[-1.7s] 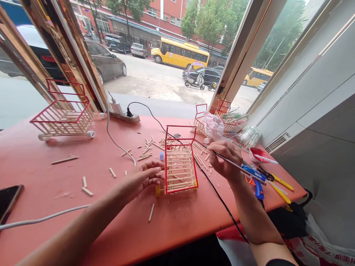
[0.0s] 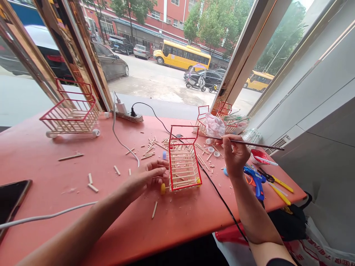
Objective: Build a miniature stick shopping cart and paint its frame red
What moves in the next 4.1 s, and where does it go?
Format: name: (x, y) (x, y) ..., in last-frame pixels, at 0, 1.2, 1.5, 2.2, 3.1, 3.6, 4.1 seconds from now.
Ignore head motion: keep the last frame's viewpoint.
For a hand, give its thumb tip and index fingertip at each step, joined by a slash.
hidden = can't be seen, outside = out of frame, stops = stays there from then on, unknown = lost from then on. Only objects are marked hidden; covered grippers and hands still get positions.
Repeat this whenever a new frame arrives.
long thin paintbrush: (241, 143) (237, 140) (236, 140) (233, 145) (232, 147) (224, 149) (214, 157)
right hand: (224, 138)/(220, 139) (225, 136)/(223, 136) (224, 136)/(222, 136) (221, 139)/(218, 138) (220, 140)/(217, 139) (212, 142)/(207, 140) (201, 149)/(197, 147)

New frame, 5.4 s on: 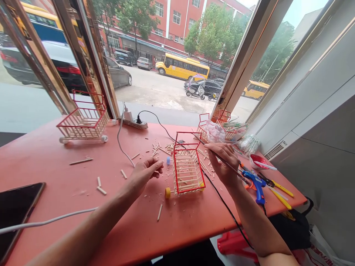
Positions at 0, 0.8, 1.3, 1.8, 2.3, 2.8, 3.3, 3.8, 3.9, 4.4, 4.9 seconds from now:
long thin paintbrush: (222, 160) (224, 160) (222, 161) (229, 155) (235, 153) (226, 154) (212, 160) (210, 161) (209, 159) (207, 143) (174, 118)
right hand: (209, 149)/(204, 148) (212, 151)/(208, 150) (210, 151)/(206, 150) (217, 147)/(213, 146) (221, 146)/(216, 144) (215, 149)/(210, 148) (199, 151)/(193, 148) (192, 152)/(187, 152) (192, 149)/(187, 150) (185, 142)/(184, 145) (168, 126)/(172, 131)

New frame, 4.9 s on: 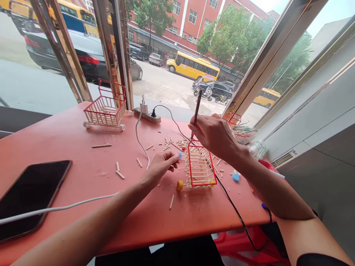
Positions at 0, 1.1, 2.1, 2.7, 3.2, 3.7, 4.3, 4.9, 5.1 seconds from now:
long thin paintbrush: (196, 115) (200, 109) (237, 135) (232, 142) (236, 144) (237, 158) (243, 157) (250, 161) (248, 169)
right hand: (190, 122)/(192, 127) (193, 121)/(194, 124) (216, 137)/(212, 139) (214, 142)/(210, 143) (218, 142)/(213, 143) (216, 151)/(213, 152) (217, 149)/(214, 150) (233, 153)/(228, 154) (232, 157)/(227, 158)

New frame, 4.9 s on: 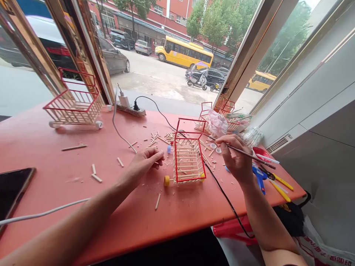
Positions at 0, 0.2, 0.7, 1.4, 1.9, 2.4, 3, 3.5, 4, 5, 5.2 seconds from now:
long thin paintbrush: (240, 151) (238, 159) (228, 161) (301, 146) (281, 147) (291, 151) (298, 155) (299, 156) (286, 153) (242, 140) (238, 139)
right hand: (222, 144)/(216, 145) (221, 148)/(215, 150) (216, 150)/(208, 151) (286, 142)/(276, 147) (271, 149)/(265, 152) (281, 152)/(273, 155) (287, 153)/(281, 156) (285, 154)/(282, 158) unknown

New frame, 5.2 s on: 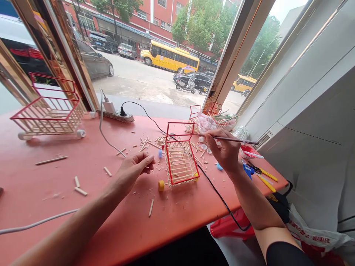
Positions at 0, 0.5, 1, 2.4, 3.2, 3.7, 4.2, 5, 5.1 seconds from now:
long thin paintbrush: (225, 138) (219, 139) (219, 138) (215, 141) (227, 129) (221, 137) (223, 137) stops
left hand: (161, 156)/(153, 163) (158, 155)/(152, 163) (160, 155)/(152, 163) (159, 155)/(152, 162) (160, 157)/(153, 162) (157, 158)/(156, 154) (165, 149)/(166, 145) (167, 153)/(163, 147) (161, 153)/(158, 146)
right hand: (207, 134)/(204, 137) (203, 136)/(201, 139) (202, 136)/(200, 139) (199, 140)/(197, 143) (218, 128)/(214, 134) (222, 130)/(218, 137) (223, 131)/(219, 137) stops

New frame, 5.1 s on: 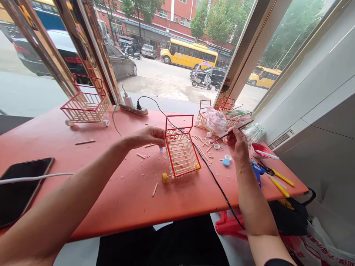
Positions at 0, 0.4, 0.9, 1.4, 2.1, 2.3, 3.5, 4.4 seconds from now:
miniature stick shopping cart with red frame: (181, 151) (168, 147) (171, 143) (182, 146) stops
long thin paintbrush: (232, 132) (232, 131) (232, 132) (233, 132) (259, 169) (248, 177) (245, 175) (238, 181)
left hand: (167, 143)/(166, 137) (151, 149)/(146, 146) (167, 163)/(161, 157) (189, 177)/(184, 160) (221, 245)/(214, 246) (216, 245)/(210, 247) stops
right hand: (233, 124)/(229, 132) (231, 125)/(228, 132) (232, 122)/(230, 131) (236, 125)/(230, 132) (241, 160)/(232, 160) (226, 168)/(218, 166) (225, 164)/(219, 159) (221, 168)/(215, 161)

